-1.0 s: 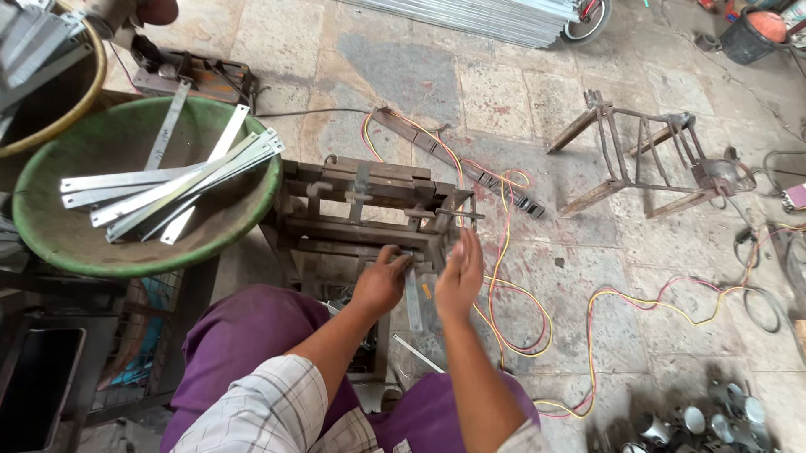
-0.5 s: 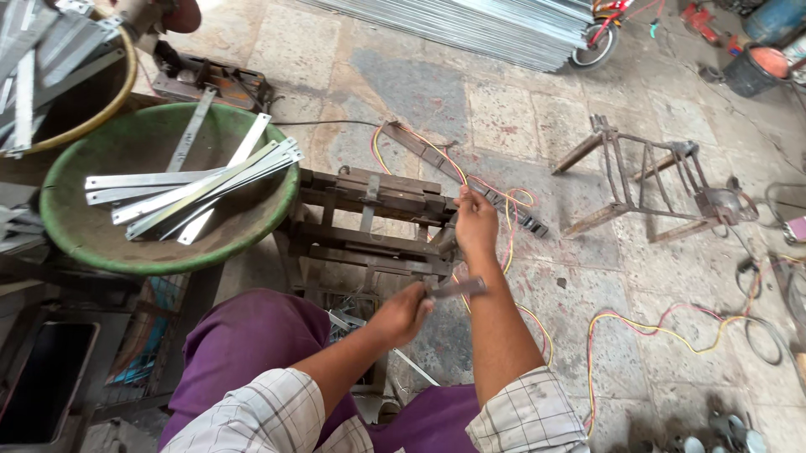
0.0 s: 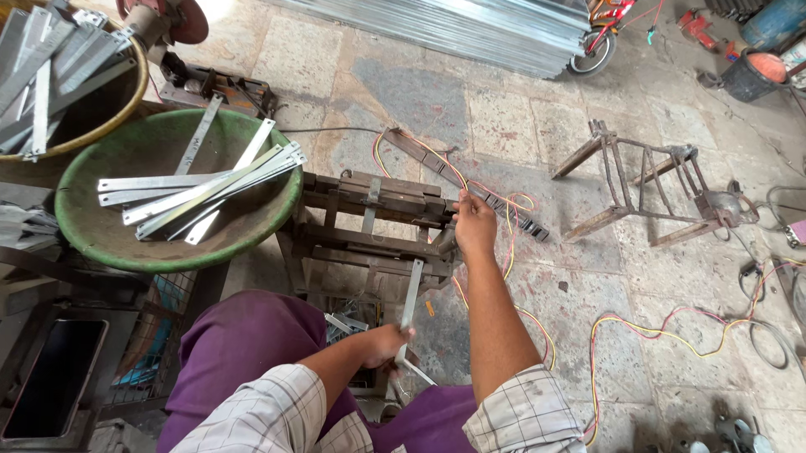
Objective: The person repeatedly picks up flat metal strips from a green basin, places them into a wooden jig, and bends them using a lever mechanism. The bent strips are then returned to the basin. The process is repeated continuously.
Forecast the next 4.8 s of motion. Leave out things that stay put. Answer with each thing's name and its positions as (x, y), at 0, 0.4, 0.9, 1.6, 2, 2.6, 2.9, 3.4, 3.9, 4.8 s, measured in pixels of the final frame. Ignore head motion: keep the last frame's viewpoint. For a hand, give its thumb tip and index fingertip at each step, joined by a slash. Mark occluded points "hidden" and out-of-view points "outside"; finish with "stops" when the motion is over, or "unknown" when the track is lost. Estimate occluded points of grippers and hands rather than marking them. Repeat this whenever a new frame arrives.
flat metal strip with end holes: (409, 306) (409, 272) (410, 270) (412, 265) (412, 270) (419, 284) (437, 240) (392, 334) outside outside
metal bending lever of the jig: (450, 228) (446, 227) (442, 224) (443, 223) (452, 227) (445, 259) (458, 216) (444, 220) stops
flat metal strip with end holes: (210, 190) (210, 190) (210, 190) (210, 190) (210, 190) (210, 190) (210, 190) (210, 190) (212, 180) (365, 176)
left hand: (413, 326)/(412, 335) (417, 296)/(416, 306) (415, 299)/(416, 308) (420, 290)/(420, 302) (421, 288)/(420, 300) (409, 284)/(424, 270) (423, 261)/(425, 255) (387, 321)/(394, 312) (244, 174)/(234, 149) (345, 208)/(357, 188)
right hand: (463, 193)/(459, 199) (456, 187)/(455, 191) (452, 186)/(453, 190) (452, 187)/(453, 191) (453, 245)/(463, 233) (461, 265)/(466, 248) (474, 199)/(466, 194) (456, 193)/(462, 182) (436, 195)/(437, 184) (435, 190)/(450, 177)

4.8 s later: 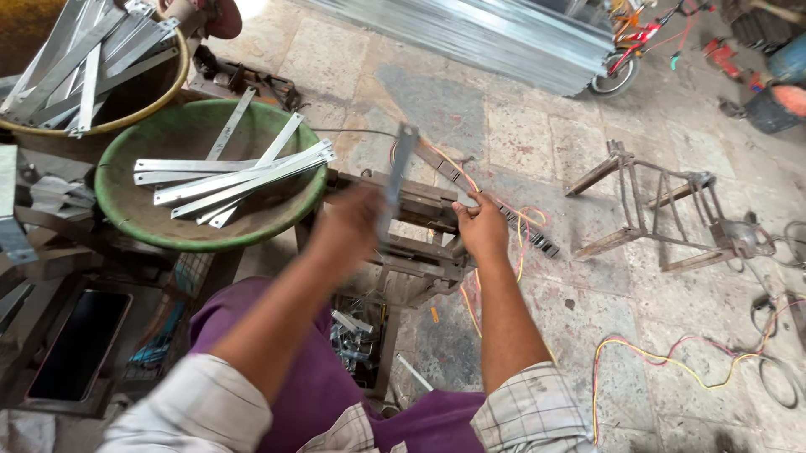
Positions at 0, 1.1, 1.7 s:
flat metal strip with end holes: (393, 189) (426, 296) (429, 296)
left hand: (370, 218)/(383, 200) (427, 293)/(425, 289) (429, 289)/(423, 295)

